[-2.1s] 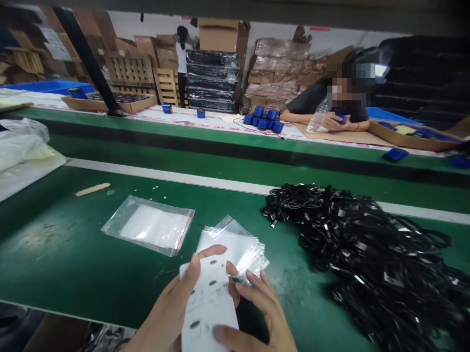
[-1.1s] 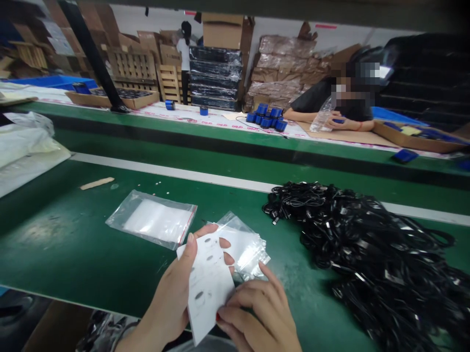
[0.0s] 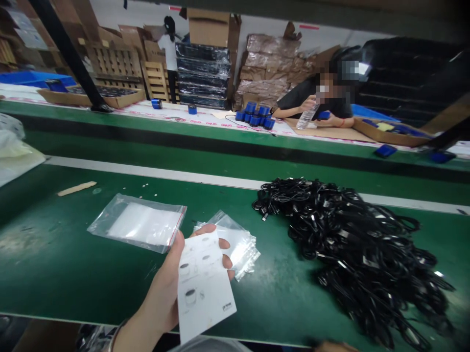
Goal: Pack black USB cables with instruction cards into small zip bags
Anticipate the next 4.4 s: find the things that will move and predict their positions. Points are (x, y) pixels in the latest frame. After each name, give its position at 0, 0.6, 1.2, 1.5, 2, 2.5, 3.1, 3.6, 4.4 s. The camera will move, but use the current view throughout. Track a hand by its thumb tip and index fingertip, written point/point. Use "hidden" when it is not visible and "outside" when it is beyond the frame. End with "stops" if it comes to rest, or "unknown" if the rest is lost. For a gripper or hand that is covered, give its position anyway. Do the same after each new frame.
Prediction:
stack of white instruction cards: (204, 286) (216, 309) (215, 318) (214, 309) (208, 301) (208, 314) (205, 320) (209, 328) (192, 295)
white instruction card with diagrams: hidden hidden hidden hidden (249, 315) (216, 301) (209, 270) (213, 281) (202, 278)
left hand: (188, 229)/(213, 229) (197, 238)/(230, 241) (205, 249)/(236, 253) (207, 244)/(239, 253) (212, 244)/(232, 249) (212, 245)/(248, 291) (201, 240)/(235, 249) (203, 242)/(238, 260) (165, 250)/(205, 235)

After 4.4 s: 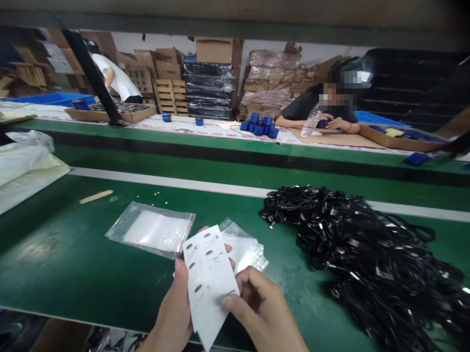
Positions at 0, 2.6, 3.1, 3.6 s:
stack of white instruction cards: (204, 298) hidden (165, 288) (196, 312)
white instruction card with diagrams: (211, 284) (123, 190) stops
right hand: (228, 293)/(238, 299) (128, 194)/(122, 191) unknown

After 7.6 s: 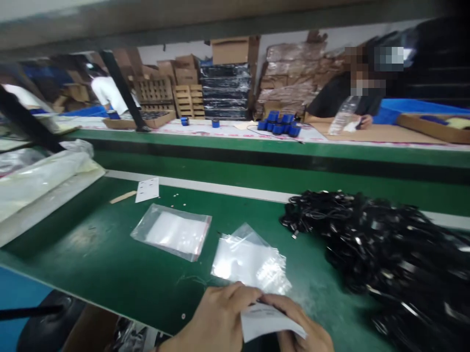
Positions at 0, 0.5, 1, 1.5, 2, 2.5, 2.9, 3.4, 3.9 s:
stack of white instruction cards: (270, 321) (263, 310) (256, 300) (262, 239) (255, 215) stops
pile of small clear zip bags: (250, 262) (250, 262) (250, 262) (250, 262) (250, 262) (250, 262) (241, 264) (248, 278) (248, 281)

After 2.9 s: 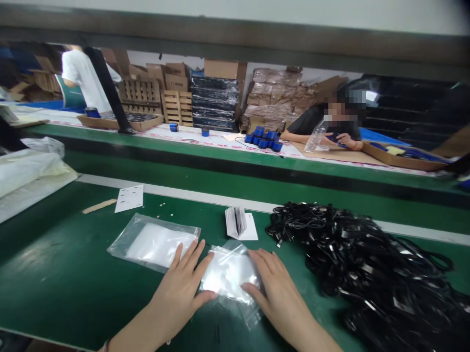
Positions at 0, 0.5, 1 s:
pile of small clear zip bags: (231, 276) (238, 289) (237, 293)
left hand: (214, 291)/(215, 257) (233, 290)/(231, 253) (227, 269)/(226, 275)
right hand: (249, 282)/(247, 254) (248, 297)/(235, 270) (265, 305)/(264, 277)

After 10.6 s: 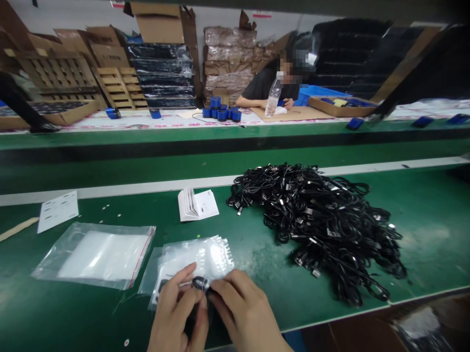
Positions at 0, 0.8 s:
small clear zip bag: (175, 284) (184, 300)
folded instruction card with speaker picture: (168, 280) (171, 293)
coiled black USB cable: (203, 286) (189, 295)
left hand: (198, 300)/(206, 302) (194, 321)/(207, 331)
right hand: (219, 293)/(208, 289) (213, 301)/(209, 292)

